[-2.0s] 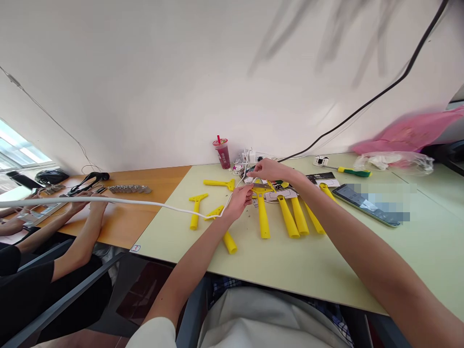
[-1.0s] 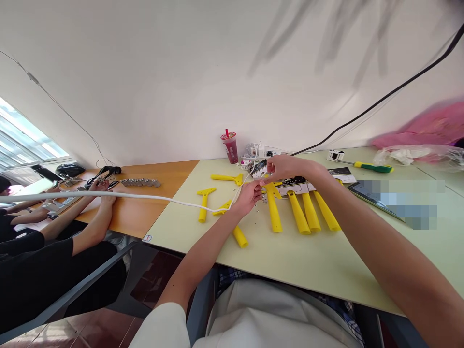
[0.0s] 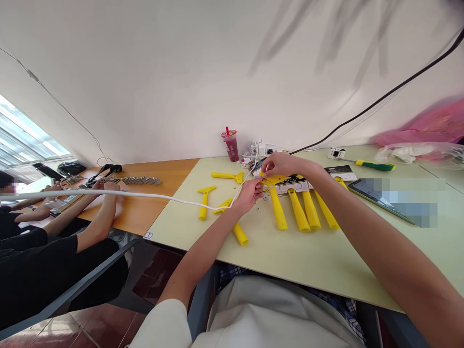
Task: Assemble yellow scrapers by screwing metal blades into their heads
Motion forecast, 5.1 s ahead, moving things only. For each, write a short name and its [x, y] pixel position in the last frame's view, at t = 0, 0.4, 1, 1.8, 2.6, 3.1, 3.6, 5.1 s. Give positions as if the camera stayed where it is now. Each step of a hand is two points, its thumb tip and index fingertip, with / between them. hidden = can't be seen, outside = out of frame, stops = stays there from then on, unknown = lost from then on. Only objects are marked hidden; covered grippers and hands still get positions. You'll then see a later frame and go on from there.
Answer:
yellow scraper: [276, 201] [278, 200] [278, 199] [274, 200] [264, 198] [261, 195] [263, 194] [262, 192]
left hand: [267, 175]/[260, 181] [268, 175]/[261, 180] [268, 172]/[260, 181] [266, 173]/[257, 180] [263, 167]/[253, 182] [268, 170]/[258, 180] [267, 169]/[259, 175] [263, 168]/[256, 175]

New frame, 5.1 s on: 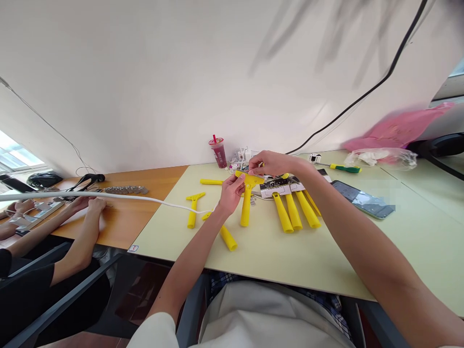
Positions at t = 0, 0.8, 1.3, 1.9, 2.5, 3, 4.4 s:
yellow scraper: [247, 197] [248, 194] [263, 197] [260, 202] [260, 205] [260, 203] [249, 209]
left hand: [247, 174]/[241, 182] [233, 167]/[233, 174] [238, 183]/[235, 168] [227, 175]/[228, 176] [244, 176]/[242, 179] [247, 177]/[244, 179] [256, 183]/[252, 186]
right hand: [250, 178]/[256, 176] [250, 181]/[256, 180] [259, 182]/[270, 180] [255, 187]/[265, 184] [255, 189]/[264, 186] [251, 187]/[261, 184] [248, 188]/[254, 189]

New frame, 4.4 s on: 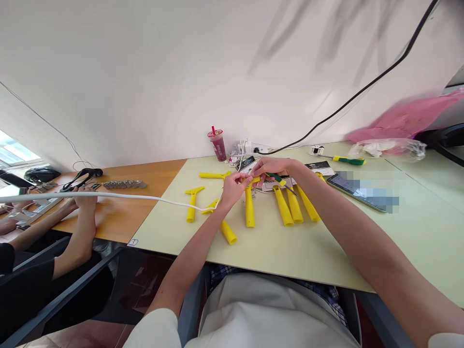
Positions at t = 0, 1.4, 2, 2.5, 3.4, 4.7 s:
yellow scraper: [249, 202] [279, 193] [282, 200] [282, 201] [265, 205] [259, 202]
left hand: [257, 176]/[252, 179] [250, 205]/[245, 203] [246, 218]/[242, 215] [248, 216]/[244, 216] [253, 184]/[247, 186] [234, 185]/[233, 171]
right hand: [248, 181]/[254, 182] [274, 172]/[283, 170] [273, 184]/[281, 180] [272, 185]/[280, 180] [260, 188]/[268, 185] [258, 186]/[266, 183]

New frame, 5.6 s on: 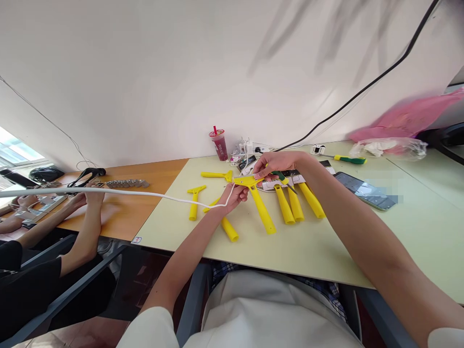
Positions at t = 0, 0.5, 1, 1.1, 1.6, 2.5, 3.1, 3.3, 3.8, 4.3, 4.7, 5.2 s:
yellow scraper: [258, 203] [258, 202] [257, 204] [257, 204] [256, 204] [247, 197] [248, 198] [249, 199] [249, 201] [247, 201] [248, 200] [256, 187]
left hand: [253, 185]/[246, 187] [250, 184]/[248, 182] [255, 186]/[253, 179] [255, 187]/[253, 178] [254, 186]/[251, 181] [246, 182]/[243, 174] [248, 182]/[246, 176] [247, 184]/[245, 174] [246, 185]/[246, 176] [247, 186]/[246, 179] [245, 183]/[245, 175] [249, 174]/[242, 159]
right hand: [253, 182]/[263, 182] [253, 182]/[261, 184] [255, 186]/[260, 185] [254, 186]/[260, 185] [251, 185]/[259, 184] [245, 179]/[249, 179] [245, 180]/[249, 180] [245, 181]/[249, 180] [244, 181]/[248, 181] [244, 181]/[247, 181] [245, 180]/[249, 181] [253, 169]/[260, 166]

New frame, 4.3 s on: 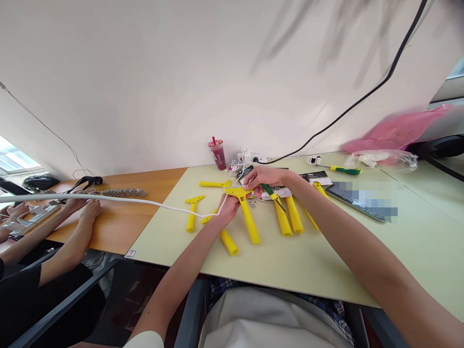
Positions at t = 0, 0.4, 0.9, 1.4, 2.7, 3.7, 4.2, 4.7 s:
yellow scraper: [246, 212] [246, 211] [254, 198] [253, 166] [235, 189] [246, 196] [248, 200] [249, 199]
left hand: [245, 197]/[244, 190] [244, 194]/[243, 186] [248, 185]/[240, 170] [262, 180]/[261, 163] [240, 185]/[235, 168] [254, 187]/[248, 177] stops
right hand: [243, 191]/[246, 192] [243, 191]/[247, 192] [252, 179]/[258, 177] [253, 162]/[261, 162] [262, 163]/[263, 159] [252, 174]/[252, 178] stops

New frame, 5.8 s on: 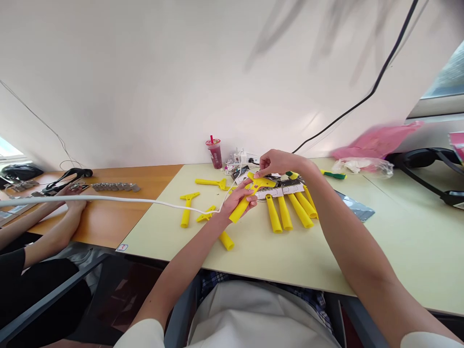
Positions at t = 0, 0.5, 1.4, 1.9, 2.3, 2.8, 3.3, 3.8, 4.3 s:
green and yellow screwdriver: [291, 177] [266, 164] [263, 167] [264, 166] [262, 153] [249, 159] stops
left hand: [255, 193]/[252, 180] [254, 192]/[250, 183] [257, 194]/[253, 185] [259, 194]/[253, 185] [258, 190]/[253, 181] [252, 190]/[247, 181] [249, 188]/[243, 181] stops
right hand: [252, 179]/[266, 172] [250, 124]/[266, 144] [247, 131]/[262, 150] [252, 126]/[264, 146] [252, 147]/[251, 145] [246, 161]/[240, 157] [244, 158]/[239, 151] [242, 160]/[242, 154] [242, 160]/[244, 159]

